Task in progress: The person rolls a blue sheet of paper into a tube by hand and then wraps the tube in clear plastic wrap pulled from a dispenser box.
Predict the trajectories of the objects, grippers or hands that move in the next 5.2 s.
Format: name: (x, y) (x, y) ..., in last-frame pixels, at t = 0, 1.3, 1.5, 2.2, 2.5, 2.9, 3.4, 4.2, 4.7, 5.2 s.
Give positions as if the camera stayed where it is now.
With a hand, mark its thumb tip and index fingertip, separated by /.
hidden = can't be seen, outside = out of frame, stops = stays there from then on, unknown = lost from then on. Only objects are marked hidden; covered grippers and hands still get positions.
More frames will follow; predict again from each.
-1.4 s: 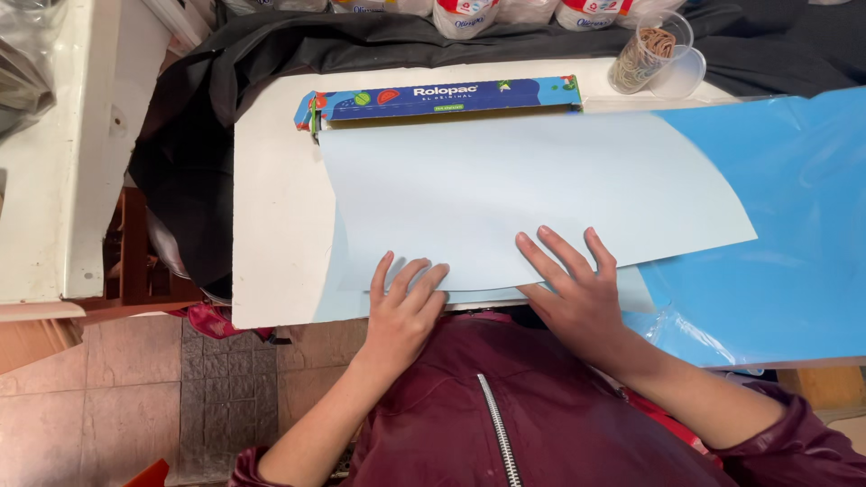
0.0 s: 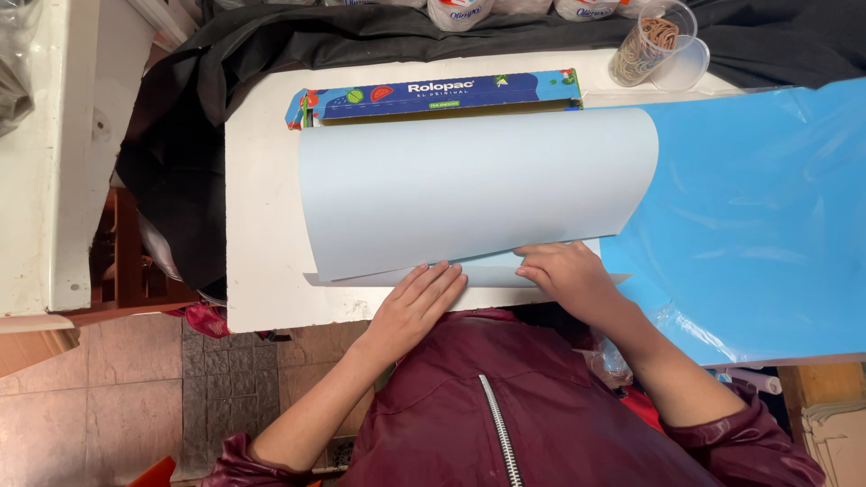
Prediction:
light blue paper sheet: (474, 196) (475, 208) (474, 207) (473, 206) (470, 205) (487, 201) (491, 210) (465, 202) stops
left hand: (449, 300)/(466, 275) (441, 310)/(436, 307) (441, 310)/(437, 305) (437, 310)/(439, 295) (431, 297)/(435, 293) (434, 298)/(440, 285) (438, 283)/(444, 260) (405, 306)/(402, 278) (402, 314)/(396, 280) (469, 267)/(451, 229)
right hand: (517, 266)/(534, 279) (511, 305)/(521, 293) (511, 304)/(528, 281) (500, 319)/(510, 272) (502, 310)/(502, 294) (521, 296)/(536, 253) (517, 289)/(523, 247) (542, 319)/(546, 277) (514, 291)/(517, 248) (495, 277)/(495, 235)

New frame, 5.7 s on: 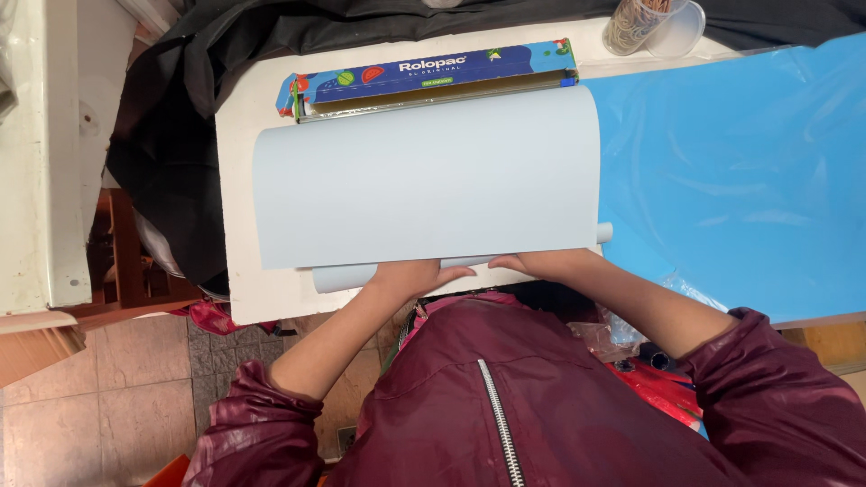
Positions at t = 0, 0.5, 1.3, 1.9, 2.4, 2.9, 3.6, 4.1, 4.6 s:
light blue paper sheet: (433, 187) (425, 190) (424, 188) (426, 183) (435, 188) (440, 160) (436, 154) (429, 153) (427, 154)
left hand: (479, 266)/(452, 227) (456, 266)/(446, 246) (442, 263)/(438, 239) (443, 270)/(443, 241) (443, 269)/(438, 253) (434, 264)/(438, 254) (421, 255)/(426, 249) (436, 273)/(432, 255) (437, 265)/(432, 251)
right hand: (485, 261)/(500, 231) (491, 265)/(499, 238) (494, 256)/(503, 214) (494, 272)/(503, 257) (506, 258)/(510, 234) (498, 273)/(505, 255) (495, 263)/(502, 247) (502, 249)/(504, 227) (501, 240)/(504, 223)

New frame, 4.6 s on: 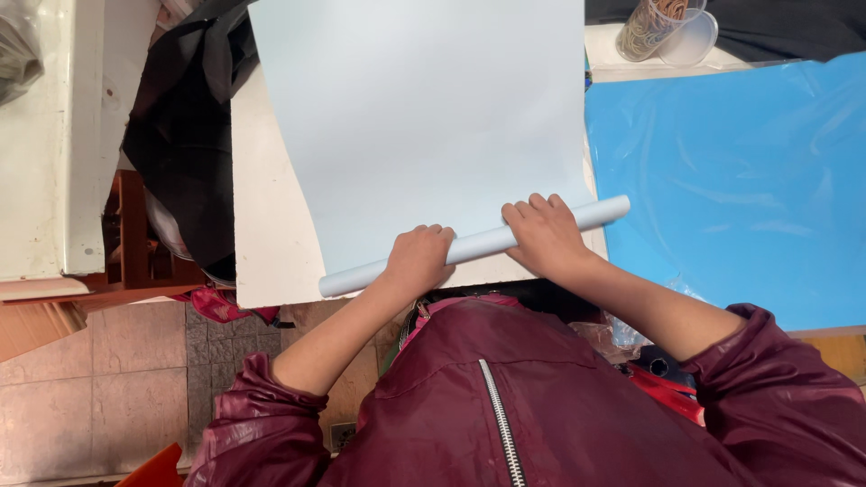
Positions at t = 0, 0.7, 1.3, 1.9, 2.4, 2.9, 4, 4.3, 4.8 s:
light blue paper sheet: (440, 152) (431, 148) (433, 150) (426, 160) (431, 168) (430, 175) (437, 201) (442, 213) (452, 219)
left hand: (444, 262)/(440, 248) (429, 242)/(434, 236) (428, 244)/(432, 237) (437, 252)/(433, 241) (434, 248)/(430, 234) (441, 256)/(435, 239) (419, 231)/(423, 228) (416, 225)/(423, 220) (419, 241)/(423, 222)
right hand: (509, 240)/(513, 223) (509, 238)/(511, 224) (510, 244)/(511, 228) (515, 226)/(509, 206) (525, 223)/(513, 202) (526, 222)/(513, 201) (510, 255)/(511, 226) (520, 243)/(517, 211) (530, 242)/(526, 213)

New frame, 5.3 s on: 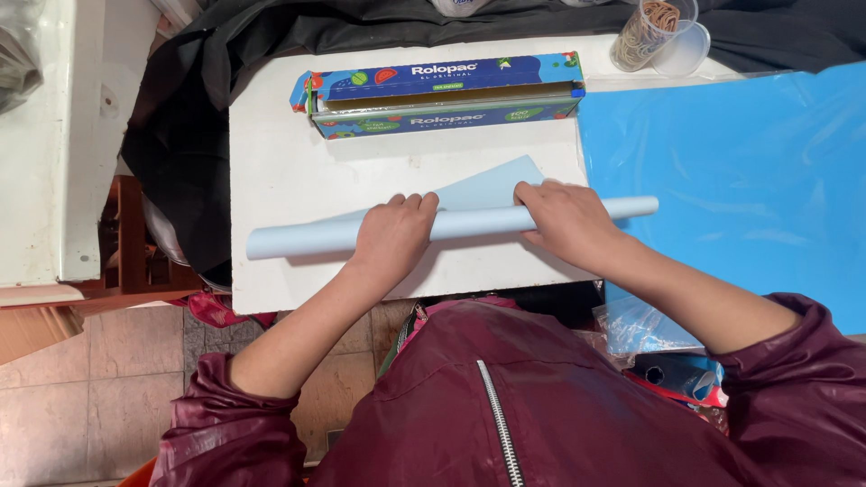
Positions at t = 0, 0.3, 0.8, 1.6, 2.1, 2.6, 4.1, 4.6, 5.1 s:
light blue paper sheet: (455, 223) (442, 217) (440, 217) (458, 225) (455, 233) (460, 240) (504, 230) (521, 221) (495, 227)
left hand: (418, 231)/(420, 220) (412, 224)/(412, 201) (422, 238)/(408, 212) (424, 252)/(424, 221) (412, 252)/(410, 235) (426, 263)/(437, 236) (375, 251)/(380, 227) (330, 167)/(370, 161) (454, 244)/(458, 226)
right hand: (528, 231)/(527, 208) (521, 249)/(523, 221) (521, 228)/(522, 205) (531, 241)/(522, 203) (613, 138)/(614, 145) (691, 140)/(582, 138) (549, 245)/(553, 224) (552, 232)/(559, 215) (516, 248)/(523, 212)

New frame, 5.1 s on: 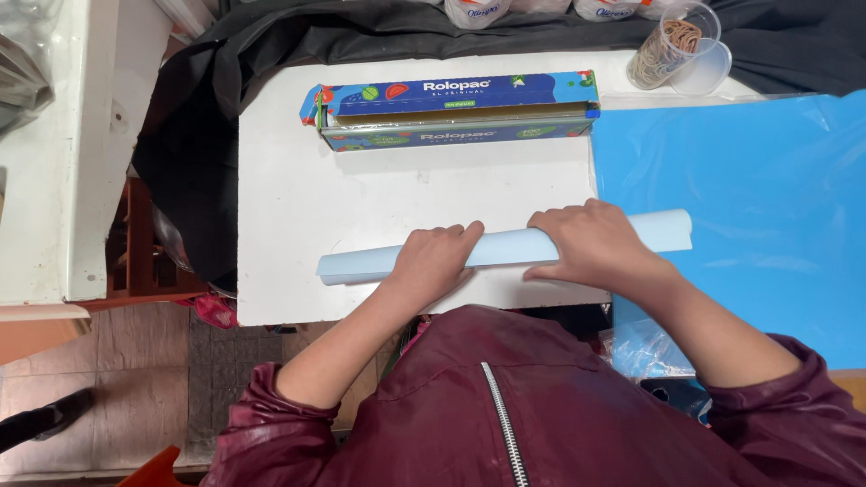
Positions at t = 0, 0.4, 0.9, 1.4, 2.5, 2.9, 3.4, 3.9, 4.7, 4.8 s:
light blue paper sheet: (506, 248) (487, 246) (492, 252) (678, 78) (662, 99) (690, 110) (676, 109) (646, 109) (593, 90) (598, 90)
left hand: (464, 263)/(468, 244) (439, 264)/(447, 243) (463, 268)/(470, 238) (314, 156)/(306, 127) (598, 128)/(601, 115) (590, 125)/(602, 121) (574, 115)/(589, 118) (440, 122)/(454, 121) (328, 127)/(326, 115) (328, 117)/(306, 92)
right hand: (527, 271)/(535, 233) (707, 166)/(605, 164) (511, 241)/(471, 209) (642, 140)/(635, 125) (651, 161)/(668, 159) (671, 174)/(685, 176) (662, 172)/(677, 171) (637, 168)/(651, 161) (593, 148)/(593, 126) (597, 150)/(603, 144)

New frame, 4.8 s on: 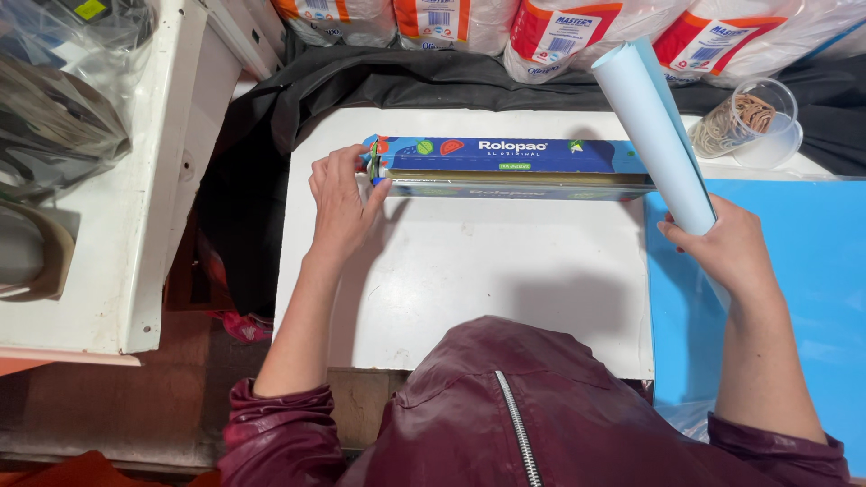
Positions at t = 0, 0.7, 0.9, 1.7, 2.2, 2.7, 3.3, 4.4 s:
light blue paper sheet: (671, 169) (677, 138) (659, 140) (664, 167) (665, 162) (660, 172) (711, 158) (793, 171)
left hand: (388, 179)/(368, 151) (381, 193)/(375, 136) (382, 178)/(383, 161) (399, 168)/(400, 154) (397, 156)/(404, 151) (396, 157)/(402, 155) (397, 156)/(403, 150) (372, 124)/(361, 118)
right hand: (665, 231)/(672, 225) (670, 197)/(666, 174) (655, 185)/(675, 179) (672, 198)/(664, 181) (661, 184)/(671, 175) (649, 206)/(655, 192) (674, 193)/(655, 169) (788, 168)/(759, 100)

